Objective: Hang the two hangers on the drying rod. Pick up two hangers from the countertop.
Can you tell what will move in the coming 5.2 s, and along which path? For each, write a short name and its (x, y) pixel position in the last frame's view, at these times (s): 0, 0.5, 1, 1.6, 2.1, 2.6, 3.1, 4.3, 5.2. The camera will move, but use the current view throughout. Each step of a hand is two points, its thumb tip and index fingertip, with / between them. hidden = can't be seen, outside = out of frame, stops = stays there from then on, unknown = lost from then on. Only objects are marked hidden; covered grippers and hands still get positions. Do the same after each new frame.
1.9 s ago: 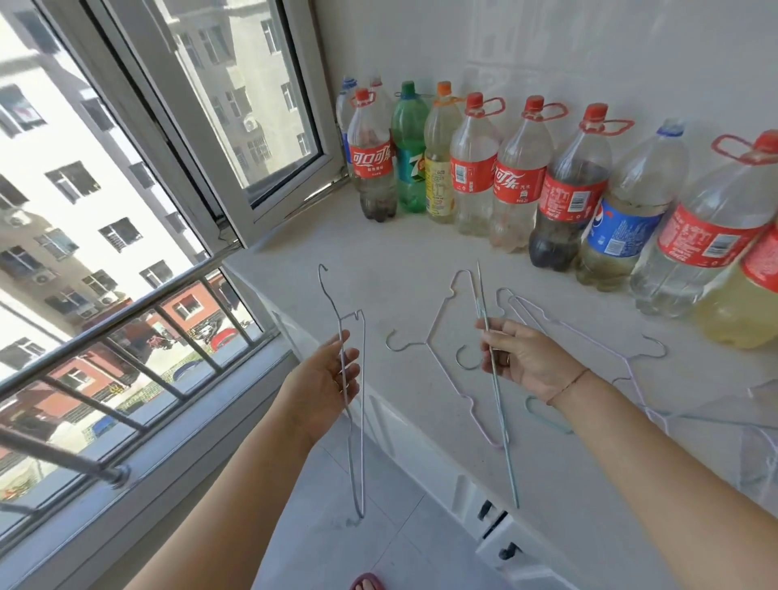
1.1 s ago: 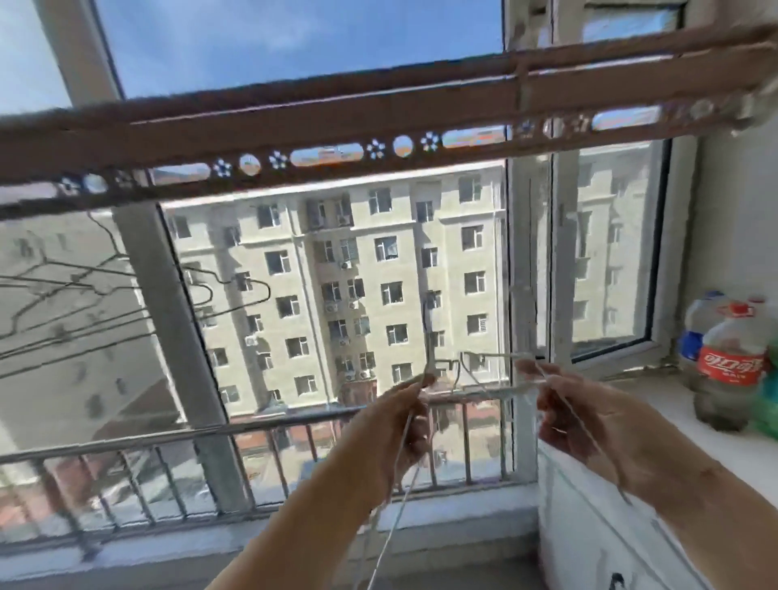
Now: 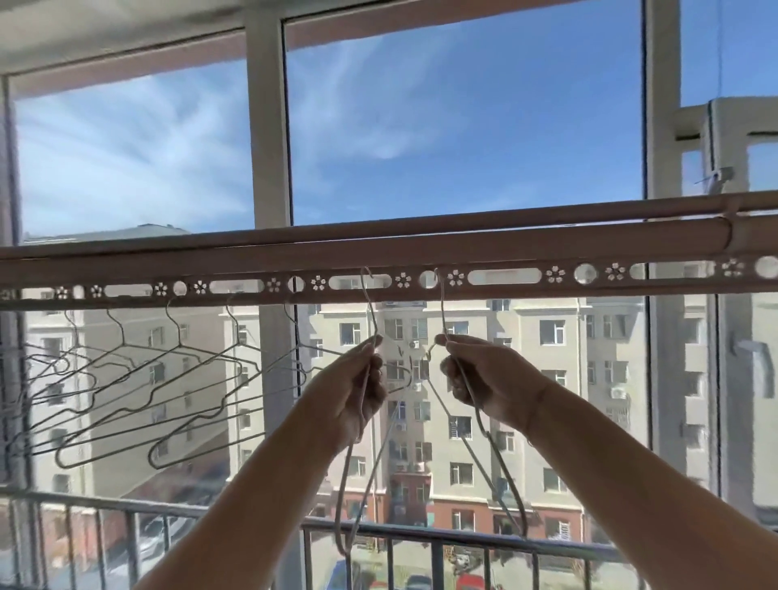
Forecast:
pale lavender wire hanger: (367, 438) (371, 420) (362, 418) (352, 397) stops
mint green wire hanger: (468, 414) (456, 411) (449, 414) (436, 402) stops
left hand: (376, 350)/(389, 344) (381, 355)/(392, 349) (365, 393)/(375, 398) outside outside outside unknown
right hand: (445, 349)/(429, 341) (437, 359)/(423, 353) (451, 376)/(448, 378) outside outside unknown

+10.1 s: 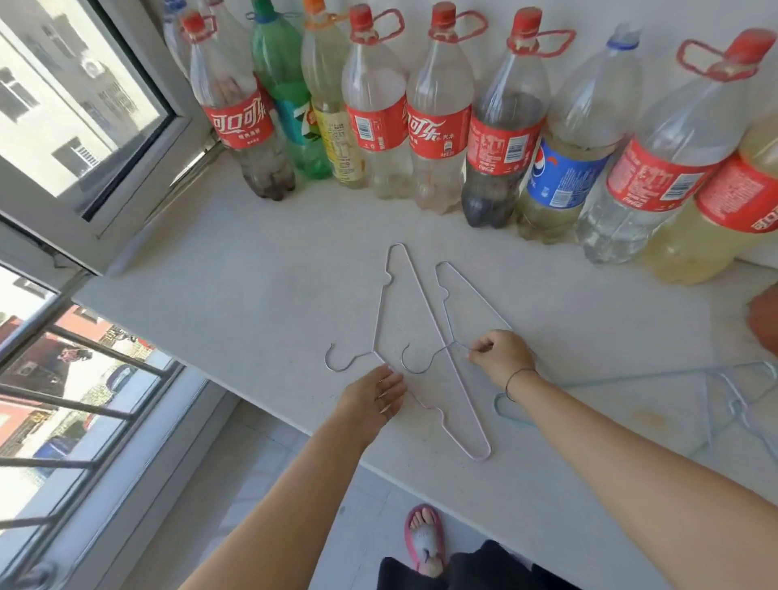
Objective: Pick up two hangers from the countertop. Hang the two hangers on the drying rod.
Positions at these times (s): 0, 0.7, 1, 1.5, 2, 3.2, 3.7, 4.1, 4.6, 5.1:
pink wire hanger: (416, 350) (413, 345) (413, 338) (400, 352) (346, 446) hidden hidden hidden hidden hidden
small pale blue wire hanger: (480, 328) (468, 326) (468, 327) (468, 330) (438, 374) hidden hidden hidden hidden hidden
left hand: (391, 370)/(397, 370) (382, 367)/(389, 366) (387, 353)/(400, 351) (394, 320)/(407, 319) (356, 370)/(344, 356) unknown
right hand: (467, 355)/(472, 353) (445, 347)/(449, 349) (443, 346)/(449, 350) (455, 305)/(448, 310) (413, 343)/(391, 321) unknown

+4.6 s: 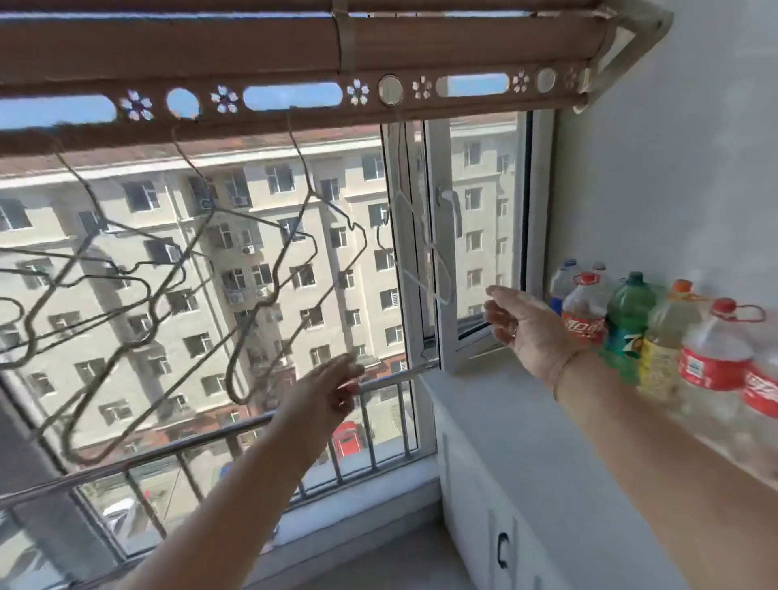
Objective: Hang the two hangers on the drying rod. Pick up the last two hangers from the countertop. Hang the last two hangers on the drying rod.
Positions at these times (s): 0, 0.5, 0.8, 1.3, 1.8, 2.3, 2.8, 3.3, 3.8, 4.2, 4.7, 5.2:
light teal wire hanger: outside outside outside outside outside outside outside outside outside outside outside (702, 458)
left hand: (351, 363)/(358, 360) (567, 501)/(564, 485) outside outside outside outside outside outside outside outside outside (705, 400)/(694, 386)
right hand: (491, 291)/(486, 291) (668, 476)/(682, 463) outside outside unknown

